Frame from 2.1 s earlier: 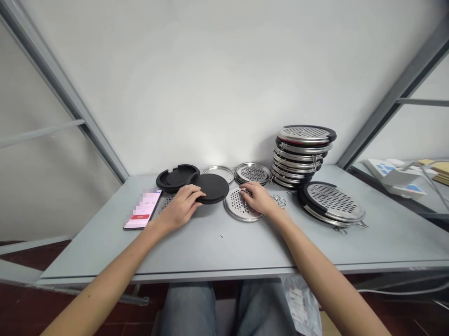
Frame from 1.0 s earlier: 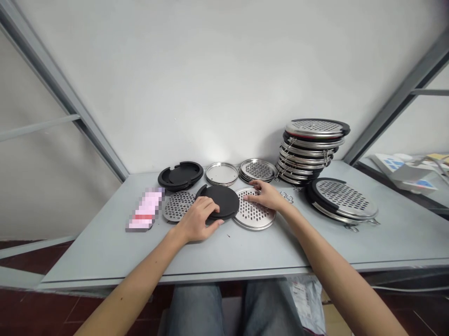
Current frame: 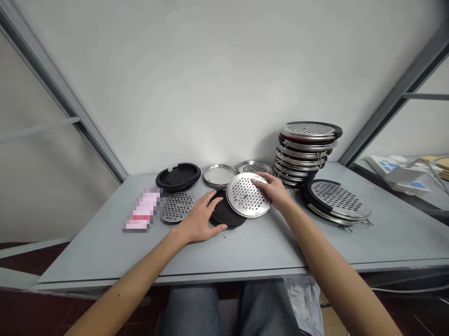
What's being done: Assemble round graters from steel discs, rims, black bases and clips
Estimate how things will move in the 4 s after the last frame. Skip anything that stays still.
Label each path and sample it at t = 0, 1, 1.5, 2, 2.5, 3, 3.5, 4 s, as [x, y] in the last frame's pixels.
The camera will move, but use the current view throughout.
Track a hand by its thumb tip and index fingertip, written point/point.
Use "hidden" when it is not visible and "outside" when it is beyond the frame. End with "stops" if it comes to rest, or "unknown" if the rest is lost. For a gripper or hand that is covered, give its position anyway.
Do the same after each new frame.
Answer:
perforated steel grater disc with rim: [248, 194] [238, 204] [238, 205] [234, 205] stops
left hand: [223, 226]/[223, 202] [232, 227]/[231, 197] [231, 228]/[230, 197] [231, 228]/[229, 197] [230, 227]/[216, 186] [232, 226]/[213, 184] [231, 225]/[215, 185] [229, 228]/[220, 189]
right hand: [253, 178]/[254, 173] [243, 182]/[244, 177] [245, 188]/[242, 186] [239, 197]/[234, 186] [250, 219]/[239, 187] stops

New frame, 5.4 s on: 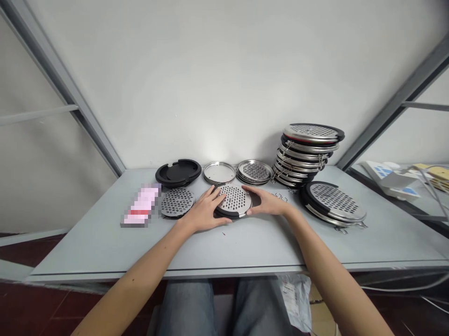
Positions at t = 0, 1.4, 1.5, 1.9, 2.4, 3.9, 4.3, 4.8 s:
right hand: [247, 214]/[241, 185] [247, 187]/[257, 197] [244, 191]/[257, 200] [240, 197]/[251, 204] [240, 203]/[234, 191] [241, 199]/[242, 183] [243, 193]/[243, 181] [247, 195]/[241, 183]

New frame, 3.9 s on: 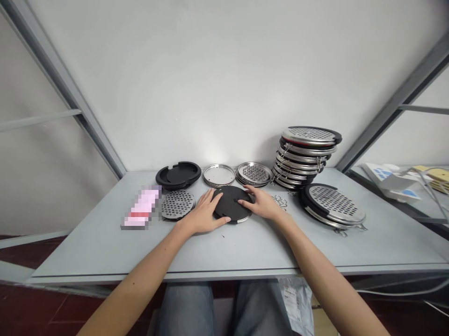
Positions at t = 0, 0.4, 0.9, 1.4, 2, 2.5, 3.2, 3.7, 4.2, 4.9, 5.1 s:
right hand: [240, 201]/[242, 186] [242, 196]/[242, 184] [246, 198]/[241, 186] [248, 189]/[247, 187] [250, 192]/[245, 192] [248, 189]/[246, 191] [244, 194]/[242, 191] [248, 192]/[245, 190] [275, 189]/[272, 187] [274, 197]/[270, 194] [272, 197]/[268, 194]

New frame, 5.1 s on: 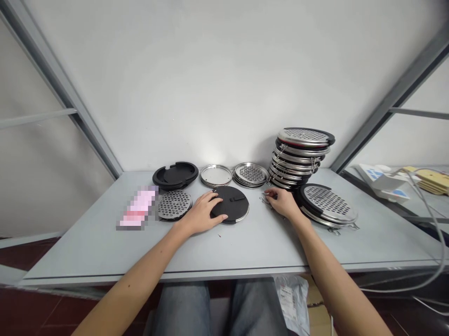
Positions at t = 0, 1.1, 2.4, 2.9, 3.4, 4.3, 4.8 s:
small metal clip: [266, 194] [261, 191] [238, 208] [230, 204] [220, 197] [222, 202] [223, 202]
left hand: [226, 216]/[224, 201] [226, 216]/[224, 201] [232, 214]/[235, 209] [226, 205]/[227, 207] [217, 198]/[219, 200] [218, 203]/[220, 206] [218, 203]/[220, 206]
right hand: [268, 197]/[264, 194] [261, 188]/[259, 187] [242, 210]/[239, 198] [250, 199]/[246, 196] [267, 195]/[269, 191] [264, 196]/[262, 194] [262, 198]/[262, 197]

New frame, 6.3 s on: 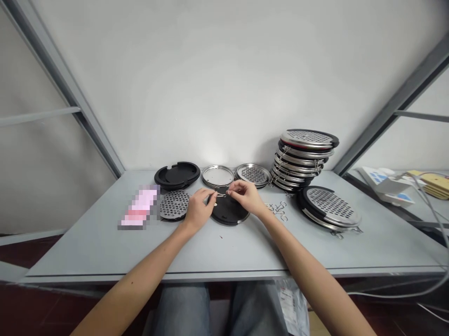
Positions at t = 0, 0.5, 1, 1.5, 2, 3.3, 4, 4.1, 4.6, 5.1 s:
right hand: [227, 191]/[229, 190] [224, 194]/[223, 193] [226, 193]/[221, 193] [227, 188]/[224, 189] [228, 187]/[224, 189] [228, 198]/[221, 202] [225, 197]/[221, 199] [226, 197]/[221, 198] [226, 196]/[221, 191] [225, 198]/[221, 196]

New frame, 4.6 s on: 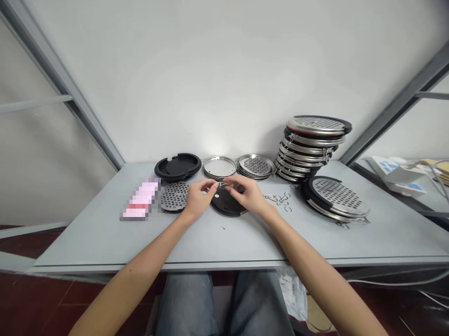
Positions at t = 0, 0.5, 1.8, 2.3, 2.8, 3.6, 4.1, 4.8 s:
right hand: [228, 188]/[223, 182] [227, 189]/[223, 187] [227, 190]/[224, 189] [227, 190]/[222, 190] [226, 190]/[221, 191] [225, 187]/[223, 187] [226, 189]/[222, 191] [226, 184]/[225, 196]

